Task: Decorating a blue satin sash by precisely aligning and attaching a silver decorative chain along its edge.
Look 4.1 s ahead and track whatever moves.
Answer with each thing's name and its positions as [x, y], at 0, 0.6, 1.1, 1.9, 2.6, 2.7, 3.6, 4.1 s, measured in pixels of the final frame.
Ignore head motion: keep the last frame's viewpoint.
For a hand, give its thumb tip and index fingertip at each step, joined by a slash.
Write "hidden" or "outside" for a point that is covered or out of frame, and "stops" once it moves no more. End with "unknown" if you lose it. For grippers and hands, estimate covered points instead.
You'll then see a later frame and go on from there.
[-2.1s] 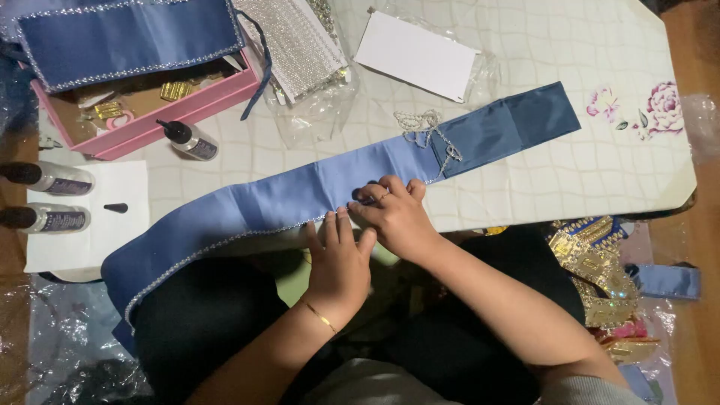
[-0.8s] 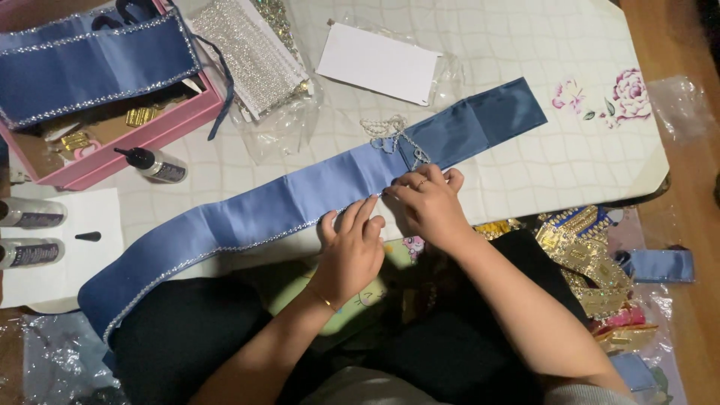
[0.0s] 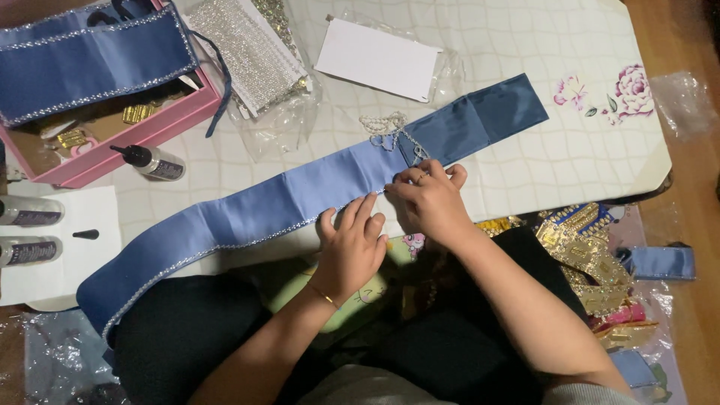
right hand: [405, 195]/[391, 194] [413, 192]/[399, 194] [427, 184]/[422, 188] [411, 195]/[400, 196] [408, 200]/[393, 197] [408, 201]/[391, 198] [398, 204]/[383, 198] [401, 201]/[384, 196]

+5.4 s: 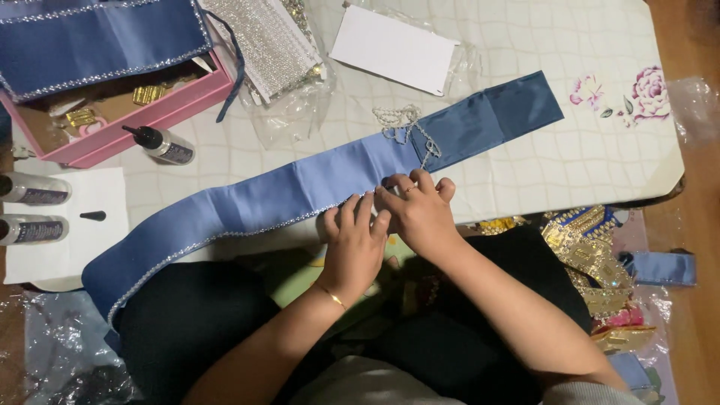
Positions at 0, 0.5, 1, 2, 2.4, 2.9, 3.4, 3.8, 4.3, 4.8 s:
left hand: [382, 230]/[385, 212] [377, 249]/[377, 222] [382, 254]/[378, 222] [363, 262]/[361, 233] [354, 256]/[353, 250] [349, 262]/[340, 256] [341, 261]/[333, 257] [336, 276]/[336, 265] [330, 267]/[327, 254] [385, 244]/[395, 228]
right hand: [390, 208]/[375, 190] [386, 209]/[371, 202] [375, 212]/[362, 199] [354, 221]/[339, 209] [353, 222]/[337, 209] [340, 225]/[331, 216] [331, 231]/[321, 224] [324, 231]/[313, 225] [331, 225]/[318, 220] [416, 198]/[405, 192]

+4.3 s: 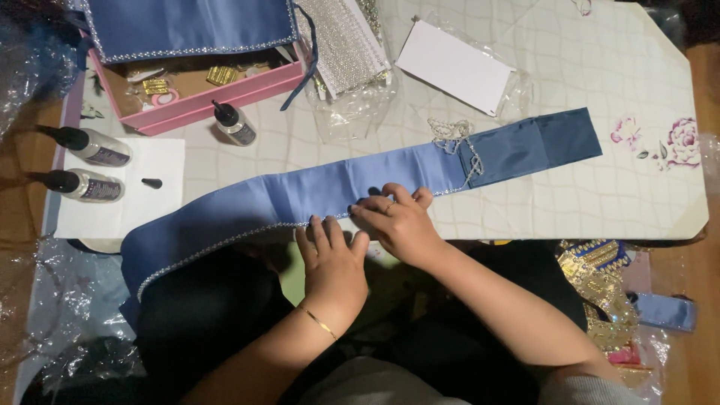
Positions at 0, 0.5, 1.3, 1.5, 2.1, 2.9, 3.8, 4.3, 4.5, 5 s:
left hand: [354, 260]/[353, 247] [410, 245]/[423, 232] [404, 243]/[423, 225] [402, 241]/[423, 225] [401, 240]/[423, 223] [404, 241]/[423, 221] [316, 251]/[306, 233] [284, 252]/[247, 215] [294, 259]/[246, 214] [317, 265]/[271, 218]
right hand: [367, 218]/[355, 211] [442, 208]/[434, 200] [447, 208]/[434, 202] [450, 205]/[434, 201] [453, 205]/[441, 203] [450, 208]/[434, 200] [389, 200]/[400, 199] [361, 215]/[359, 185] [348, 217]/[345, 189] [307, 209]/[306, 200]

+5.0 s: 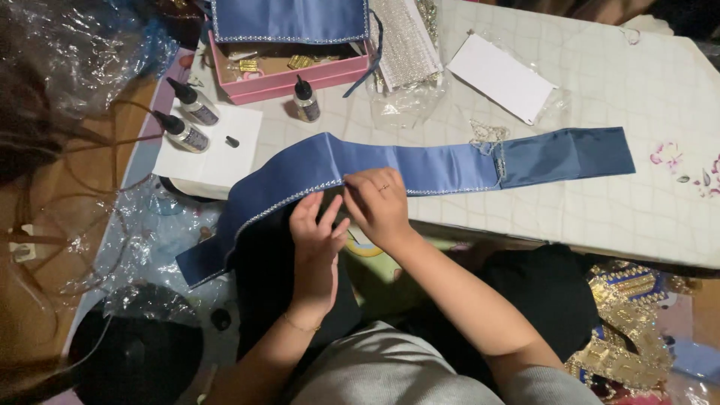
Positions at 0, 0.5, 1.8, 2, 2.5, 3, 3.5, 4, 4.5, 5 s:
blue satin sash: [382, 160] [381, 164] [358, 175] [359, 176] [367, 172] [363, 177] [369, 177] [370, 174] [370, 174] [367, 165]
left hand: [345, 237]/[312, 192] [252, 210]/[257, 210] [200, 248]/[202, 225] [197, 246]/[203, 221] [132, 271]/[138, 242] [123, 263]/[132, 252] [153, 253]/[143, 247] [142, 238]/[161, 254] [94, 247]/[112, 217] [131, 214]/[145, 197]
right hand: [343, 187]/[344, 178] [378, 183]/[380, 181] [327, 202]/[330, 207] [336, 200]/[338, 204] [357, 192]/[357, 200] [332, 207]/[335, 214] [334, 206]/[337, 216] [333, 211]/[332, 212] [347, 214]/[335, 199] [454, 209]/[447, 183]

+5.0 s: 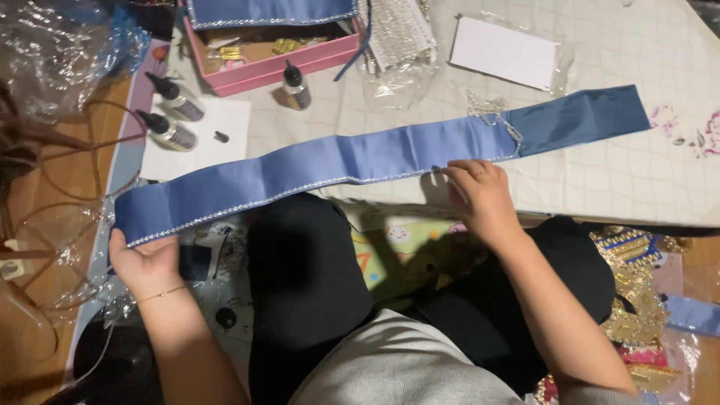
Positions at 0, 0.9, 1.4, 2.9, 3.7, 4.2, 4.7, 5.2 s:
blue satin sash: [360, 156] [333, 168] [332, 171] [367, 168] [367, 167] [364, 166] [366, 166] [371, 165]
silver decorative chain: [495, 111] [495, 111] [495, 111] [503, 123] [518, 122] [518, 118] [501, 122] [543, 121]
left hand: [117, 228]/[129, 208] [280, 210]/[282, 190] [329, 220]/[323, 196] [447, 191]/[448, 172] [416, 200]/[434, 171] [412, 205]/[430, 171] [419, 205]/[436, 174] [419, 198]/[442, 172]
right hand: [454, 196]/[445, 170] [386, 213]/[374, 197] [370, 210]/[354, 194] [490, 167]/[496, 146] [496, 169]/[501, 160] [507, 135]/[506, 128] [479, 144]/[480, 140] [546, 143]/[556, 125]

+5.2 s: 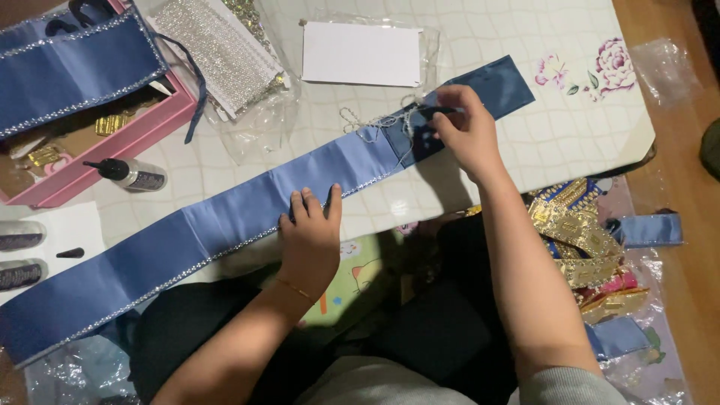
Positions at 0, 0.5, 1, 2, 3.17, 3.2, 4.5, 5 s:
blue satin sash: [253, 205] [256, 206] [255, 207] [263, 208] [262, 214] stops
silver decorative chain: [388, 121] [398, 126] [398, 126] [398, 126] [398, 126] [398, 126] [340, 153] [342, 152]
left hand: [324, 218]/[336, 184] [322, 219]/[335, 183] [321, 219]/[333, 183] [306, 241]/[315, 192] [356, 248]/[353, 201] [357, 249]/[354, 201] [336, 245]/[331, 218] [331, 244]/[329, 216]
right hand: [435, 117]/[439, 94] [434, 152]/[431, 119] [440, 154]/[448, 103] [553, 112]/[549, 78] [457, 149]/[465, 112] [429, 167]/[425, 128] [360, 195]/[362, 196] [380, 208]/[372, 200]

